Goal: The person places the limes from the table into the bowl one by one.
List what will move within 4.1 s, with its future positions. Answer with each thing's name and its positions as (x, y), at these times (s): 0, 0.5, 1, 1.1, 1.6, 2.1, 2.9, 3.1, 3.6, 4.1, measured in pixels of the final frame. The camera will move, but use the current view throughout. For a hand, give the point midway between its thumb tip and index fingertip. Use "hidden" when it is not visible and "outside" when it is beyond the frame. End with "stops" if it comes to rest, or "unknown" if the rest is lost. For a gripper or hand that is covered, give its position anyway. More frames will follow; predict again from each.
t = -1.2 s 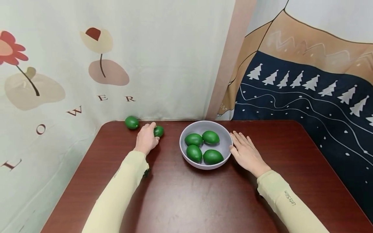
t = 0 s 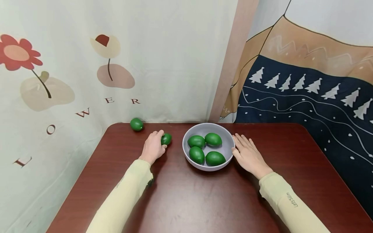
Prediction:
green lime: (165, 139) (167, 142) (169, 143) (169, 143) (169, 142) (172, 137) (177, 134) (179, 133) (183, 134) (190, 136)
left hand: (160, 141) (162, 144) (162, 145) (162, 144) (163, 143) (166, 139) (172, 135) (174, 135) (178, 135) (185, 137)

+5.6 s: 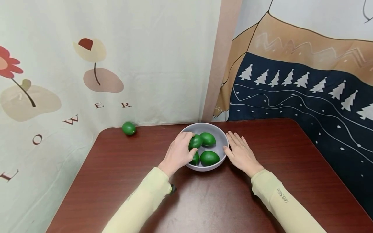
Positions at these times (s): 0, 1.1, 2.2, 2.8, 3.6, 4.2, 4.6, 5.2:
green lime: (195, 142) (202, 145) stops
left hand: (190, 144) (198, 144) (200, 146) (200, 146) (198, 146) (192, 143) (188, 141) (177, 137)

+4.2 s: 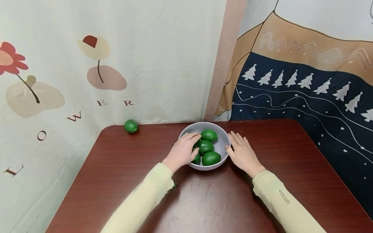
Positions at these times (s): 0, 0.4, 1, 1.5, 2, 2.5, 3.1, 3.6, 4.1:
left hand: (194, 142) (191, 140) (179, 136) (169, 134) (161, 133) (151, 130) (144, 127) (140, 126) (134, 126)

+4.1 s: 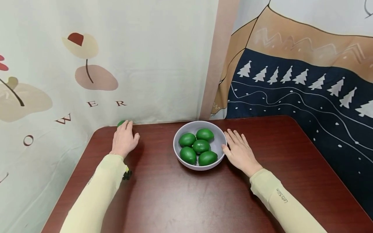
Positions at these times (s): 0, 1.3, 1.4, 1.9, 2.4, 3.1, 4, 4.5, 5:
green lime: (124, 126) (126, 127) (126, 127) (126, 127) (127, 129) (129, 132) (132, 136) (133, 138) (137, 138)
left hand: (128, 127) (121, 126) (121, 126) (122, 127) (124, 128) (126, 132) (128, 136) (129, 138) (133, 138)

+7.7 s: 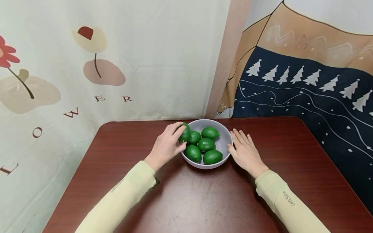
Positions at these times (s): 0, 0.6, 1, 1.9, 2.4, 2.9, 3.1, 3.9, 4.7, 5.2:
green lime: (184, 133) (194, 133) (199, 133) (208, 137) (213, 139) (217, 142) (218, 143) (220, 143) stops
left hand: (179, 135) (190, 135) (195, 136) (205, 140) (211, 142) (215, 144) (215, 145) stops

